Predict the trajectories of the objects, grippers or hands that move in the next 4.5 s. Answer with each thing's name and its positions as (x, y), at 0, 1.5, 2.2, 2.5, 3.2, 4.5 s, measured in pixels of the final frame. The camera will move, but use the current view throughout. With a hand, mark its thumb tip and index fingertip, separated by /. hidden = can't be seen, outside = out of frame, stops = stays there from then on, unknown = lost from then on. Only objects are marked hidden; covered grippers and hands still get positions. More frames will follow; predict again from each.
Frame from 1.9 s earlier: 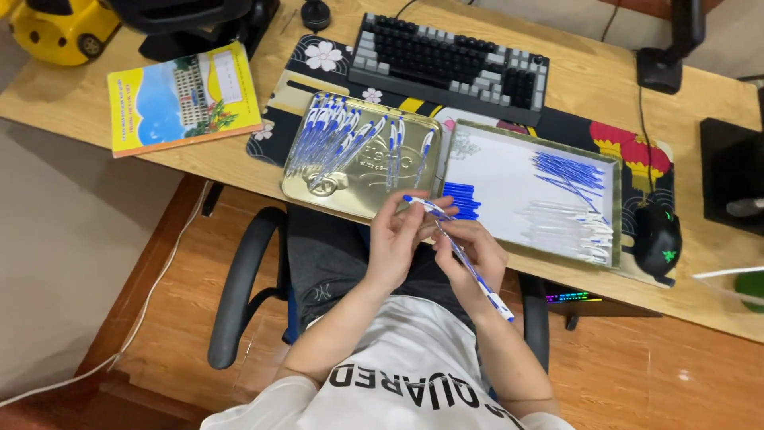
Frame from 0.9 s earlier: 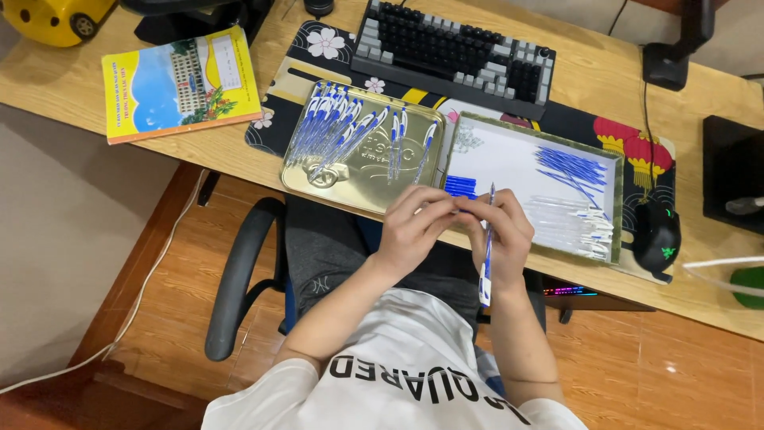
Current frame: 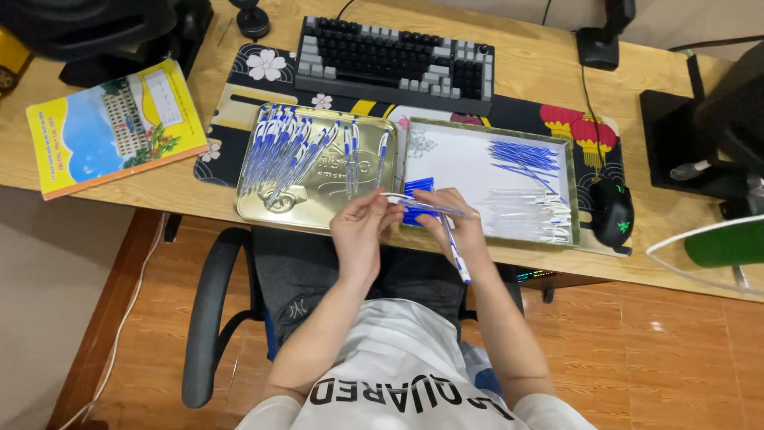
blue and white ballpoint pen: (454, 245) (454, 201) (545, 182) (537, 170) (558, 228) (477, 241)
blue and white pen with clear barrel: (427, 207) (418, 163) (539, 198) hidden hidden hidden
blue and white pen with clear barrel: (313, 156) (313, 156) (313, 156) (313, 156) (313, 148) (429, 204)
thin blue ink refill: hidden (413, 170) (516, 165) (517, 158) (525, 159) hidden
left hand: (380, 196)/(383, 189) (402, 188)/(409, 192) (391, 188)/(403, 178) (370, 184)/(384, 175) (313, 159)/(310, 149) (417, 201)/(411, 183)
right hand: (419, 213)/(418, 196) (410, 167)/(400, 161) (552, 175)/(543, 171) (542, 158)/(535, 153) (540, 218)/(540, 206) (433, 212)/(430, 208)

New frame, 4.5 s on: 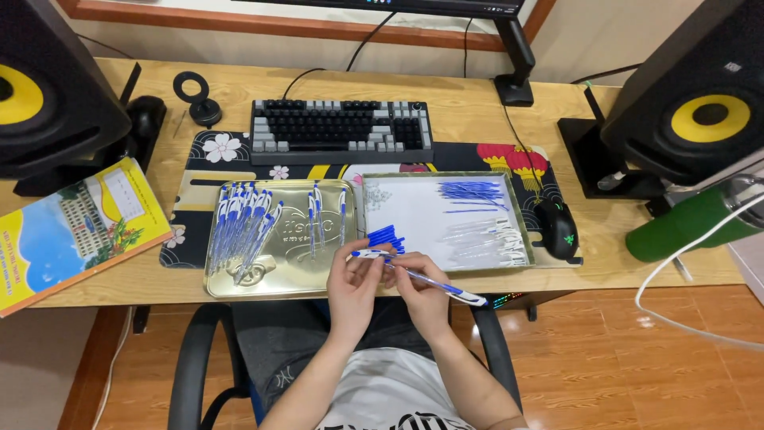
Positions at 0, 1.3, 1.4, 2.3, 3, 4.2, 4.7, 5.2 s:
blue and white ballpoint pen: (439, 285) (431, 312) (437, 310) (409, 294) (502, 228) (438, 225) (495, 228) (514, 268)
blue and white pen with clear barrel: (394, 256) (371, 277) (368, 277) (346, 253) (485, 186) (458, 214) (499, 230) (488, 239)
thin blue ink refill: hidden hidden hidden hidden (399, 250) (415, 199) (452, 212) (452, 212)
small blue pen plunger: (357, 253) (402, 279) (407, 280) hidden hidden hidden hidden hidden
left hand: (379, 259)/(371, 244) (389, 270)/(393, 260) (392, 271)/(397, 259) (308, 253)/(305, 251) (382, 276)/(389, 275) (352, 253)/(363, 242) (330, 243)/(331, 237) (339, 233)/(322, 220)
right hand: (395, 266)/(392, 262) (405, 277)/(402, 271) (415, 278)/(406, 271) (373, 266)/(369, 260) (470, 193)/(469, 189) (419, 211)/(411, 203) (484, 221)/(476, 215) (492, 263)/(486, 247)

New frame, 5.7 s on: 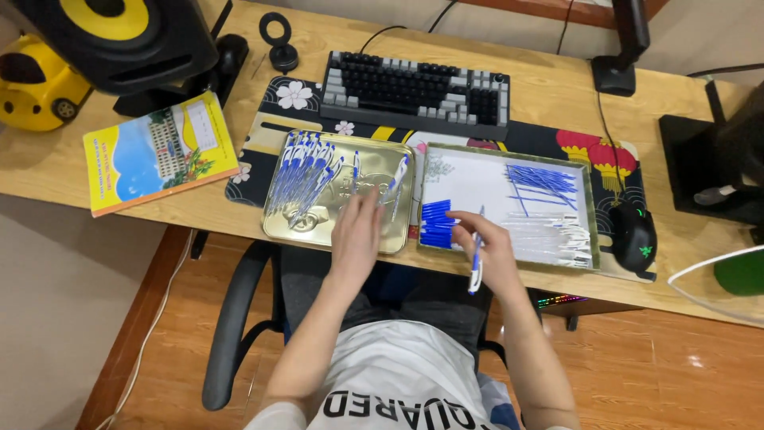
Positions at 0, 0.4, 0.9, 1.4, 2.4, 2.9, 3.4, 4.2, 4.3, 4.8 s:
blue and white ballpoint pen: (476, 252) (473, 255) (525, 258) (632, 242) (638, 238) (644, 241) (513, 287) (467, 275) (467, 273) (465, 283)
blue and white pen with clear barrel: (384, 197) (418, 246) (406, 247) (381, 252) (386, 245) (389, 245) (429, 214) (427, 220) (426, 218) (410, 234)
small blue pen plunger: hidden hidden hidden (379, 216) (356, 213) (355, 216) (389, 207) (387, 225) (388, 224) (428, 237)
black computer mouse: (633, 236) (633, 236) (633, 236) (628, 226) (626, 224) (626, 226) (615, 254) stops
left hand: (379, 211)/(381, 190) (410, 256)/(423, 240) (402, 238)/(412, 227) (378, 230)/(388, 224) (365, 226)/(369, 213) (367, 227)/(369, 218) (405, 215)/(396, 201) (411, 227)/(402, 215) (412, 227)/(404, 213) (428, 232)/(434, 226)
right hand: (451, 230)/(446, 215) (445, 225)/(446, 215) (508, 222)/(506, 207) (621, 230)/(640, 212) (638, 221)/(650, 206) (648, 221)/(661, 208) (493, 248)/(479, 234) (431, 237)/(430, 230) (430, 237)/(429, 229) (430, 241)/(431, 239)

